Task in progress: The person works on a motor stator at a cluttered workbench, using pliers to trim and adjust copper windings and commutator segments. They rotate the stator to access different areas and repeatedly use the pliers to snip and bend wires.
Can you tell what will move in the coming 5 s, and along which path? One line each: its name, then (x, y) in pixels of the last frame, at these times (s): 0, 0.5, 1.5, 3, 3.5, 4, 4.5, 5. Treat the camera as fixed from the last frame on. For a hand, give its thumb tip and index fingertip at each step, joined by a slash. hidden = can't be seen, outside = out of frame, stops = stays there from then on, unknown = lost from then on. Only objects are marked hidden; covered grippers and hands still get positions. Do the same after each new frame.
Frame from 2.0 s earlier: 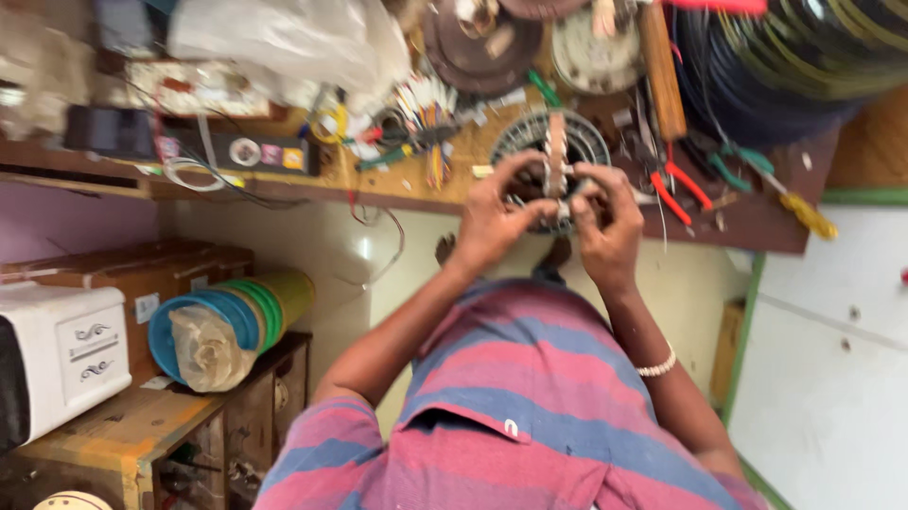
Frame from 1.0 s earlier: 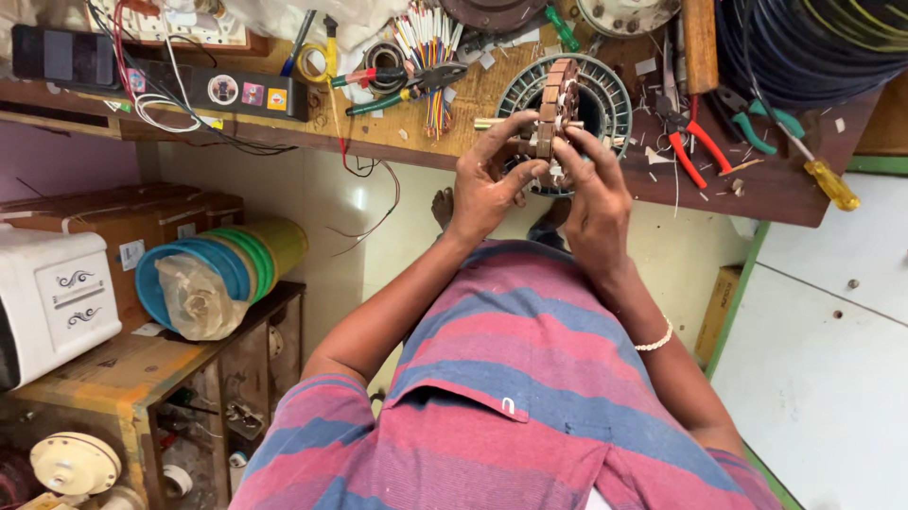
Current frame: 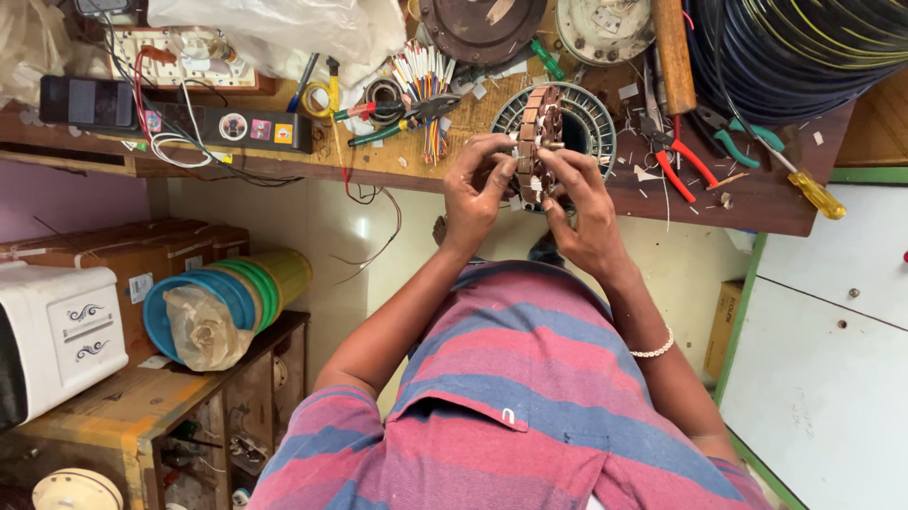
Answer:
left hand: (512, 160)/(511, 141) (511, 150)/(516, 139) (519, 223)/(512, 188) (534, 182)/(512, 129) (519, 169)/(507, 138) (545, 194)/(493, 125) (524, 167)/(510, 117) (510, 155)/(503, 116)
right hand: (552, 200)/(545, 151) (553, 201)/(557, 145) (544, 187)/(548, 166) (588, 154)/(598, 140) (548, 137)/(545, 125) (568, 120)/(571, 116) (559, 142)/(559, 124) (536, 139)/(529, 126)

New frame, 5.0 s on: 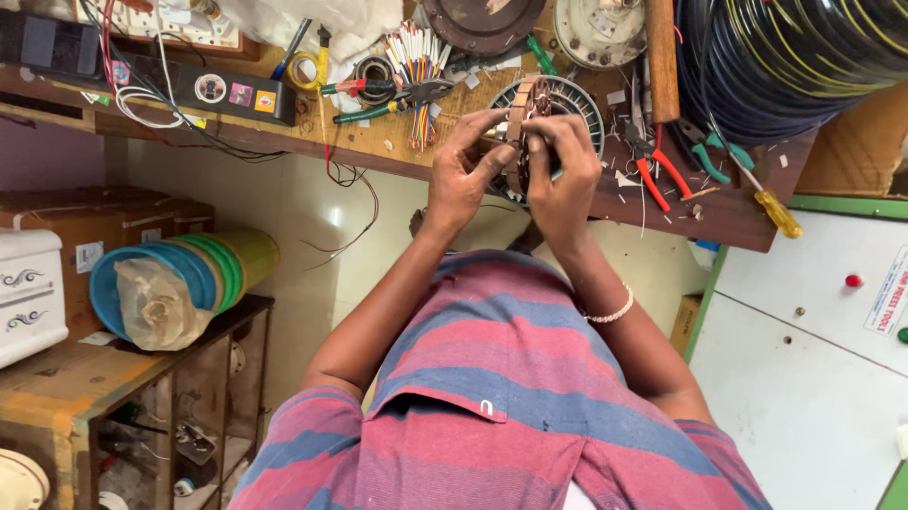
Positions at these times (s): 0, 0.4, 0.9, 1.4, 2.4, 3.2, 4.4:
round motor stator with copper windings and shaft: (526, 125) (524, 137) (523, 139) (517, 133) (538, 127) (569, 109) (565, 174)
left hand: (507, 148)/(502, 109) (499, 136)/(500, 121) (485, 158)/(485, 143) (489, 166)/(487, 141) (504, 170)/(495, 142) (530, 138)/(525, 81) (572, 178)/(563, 153)
right hand: (535, 133)/(529, 119) (545, 154)/(539, 129) (593, 161)/(588, 155) (536, 184)/(521, 158) (623, 183)/(617, 165) (721, 181)/(718, 167) (651, 172)/(664, 160)

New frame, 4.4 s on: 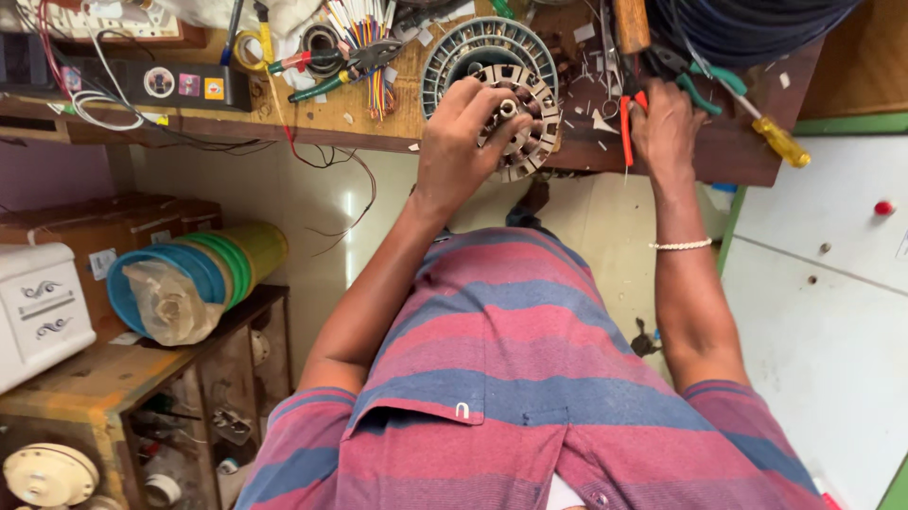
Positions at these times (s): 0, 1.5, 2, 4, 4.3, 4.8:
round motor stator with copper windings and shaft: (508, 122) (475, 82) (475, 82) hidden (458, 72) (458, 72)
red-handled cutting pliers: (631, 108) (592, 147) (561, 139) (509, 143) (498, 144) (481, 157)
left hand: (521, 124)/(504, 97) (421, 153)/(422, 148) (540, 162)/(550, 143) unknown
right hand: (634, 105)/(647, 89) (600, 152)/(603, 140) (577, 153)/(571, 133) (538, 154)/(525, 133) (523, 180)/(521, 131) (484, 178)/(466, 197)

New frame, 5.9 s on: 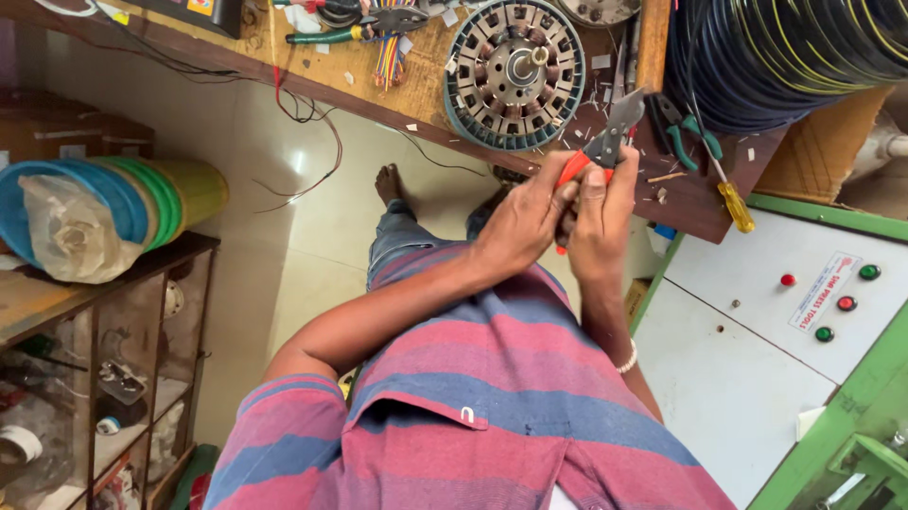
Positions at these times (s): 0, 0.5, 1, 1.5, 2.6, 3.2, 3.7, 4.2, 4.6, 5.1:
round motor stator with copper windings and shaft: (515, 71) (515, 71) (526, 74) (527, 75) (500, 59) (511, 72) (514, 57) (514, 57) (514, 57) (533, 71)
red-handled cutting pliers: (597, 156) (569, 165) (544, 144) (541, 144) (529, 151) (566, 154) (617, 139) (570, 138) (521, 161) (521, 152)
left hand: (571, 187)/(572, 158) (545, 136)/(520, 52) (564, 55)/(562, 17) (567, 61)/(561, 10) (446, 153)/(445, 147) (547, 51)/(517, 5) (526, 96)/(520, 61) (527, 168)/(515, 150) (538, 79)/outside (569, 69)/(556, 8)
right hand: (602, 164)/(599, 147) (594, 184)/(579, 171) (572, 160)/(570, 136) (564, 164)/(557, 107) (522, 183)/(516, 188) (556, 171)/(550, 167) (637, 168)/(615, 146) (594, 160)/(590, 136) (549, 180)/(537, 167) (545, 165)/(550, 133)

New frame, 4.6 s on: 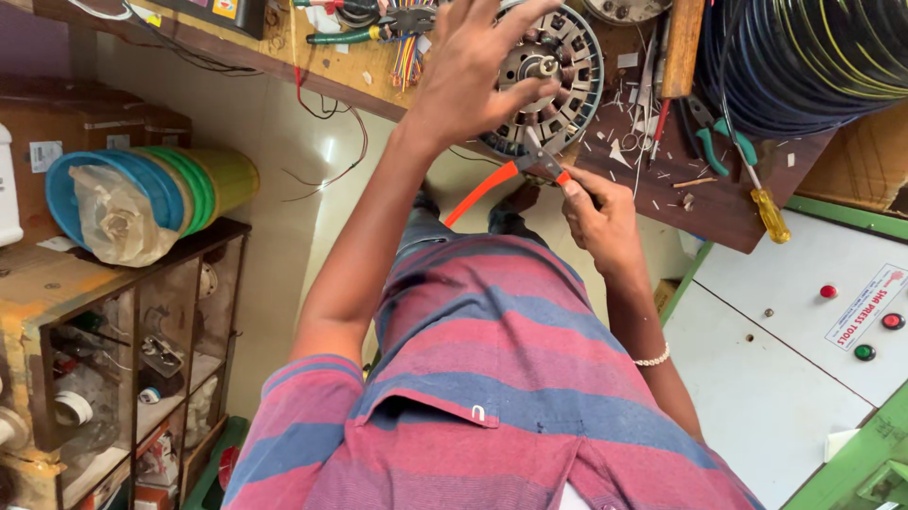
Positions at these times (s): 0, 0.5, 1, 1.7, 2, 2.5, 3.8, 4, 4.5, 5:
round motor stator with copper windings and shaft: (533, 76) (546, 84) (553, 74) (546, 80) (546, 80) hidden (509, 73) (509, 73) (509, 73) (523, 75)
red-handled cutting pliers: (538, 167) (537, 160) (546, 152) (550, 169) (556, 171) (552, 168) (649, 165) (635, 155) (575, 161) (542, 150)
left hand: (553, 88)/(546, 0) (586, 75)/(573, 8) (575, 89)/(558, 13) (540, 218)/(515, 221) (488, 164)/(481, 158) unknown
right hand: (567, 187)/(554, 172) (562, 172)/(568, 140) (573, 173)/(564, 145) (565, 184)/(520, 205) (552, 196)/(531, 212) (544, 200)/(537, 220) (642, 184)/(634, 174) (644, 182)/(628, 160) (608, 186)/(604, 153) (573, 172)/(566, 138)

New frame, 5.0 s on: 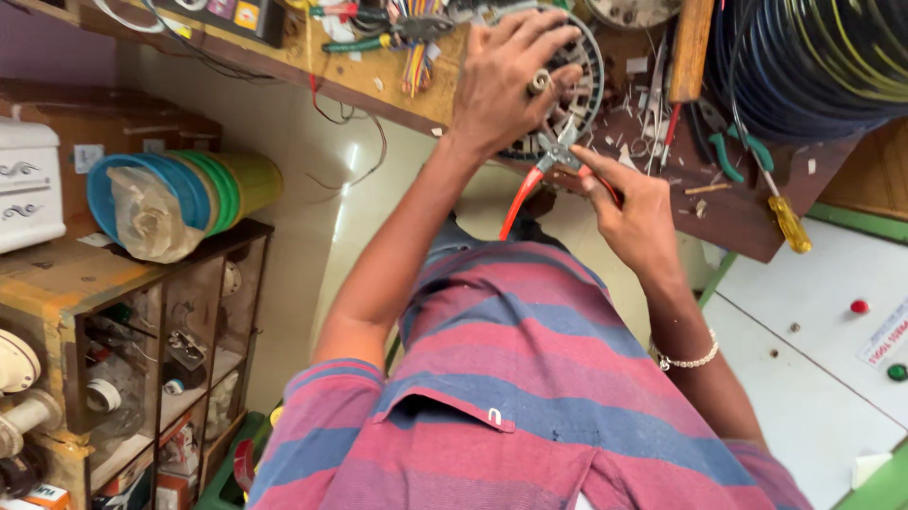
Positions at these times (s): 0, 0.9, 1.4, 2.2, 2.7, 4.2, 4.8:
round motor stator with copper windings and shaft: (536, 85) (536, 84) (536, 84) (527, 84) (533, 88) (551, 96) (549, 88)
red-handled cutting pliers: (556, 159) (554, 164) (551, 168) (560, 174) (607, 175) (557, 175) (557, 168)
left hand: (579, 73)/(575, 30) (514, 218)/(498, 223) (534, 204)/(519, 202) (571, 79)/(545, 9) (584, 105)/(570, 37) (605, 81)/(610, 26) (546, 108)/(525, 87)
right hand: (587, 180)/(581, 147) (583, 191)/(573, 162) (562, 178)/(531, 201) (557, 190)/(569, 184) (616, 194)/(623, 179) (584, 183)/(598, 142) (593, 181)/(582, 159)

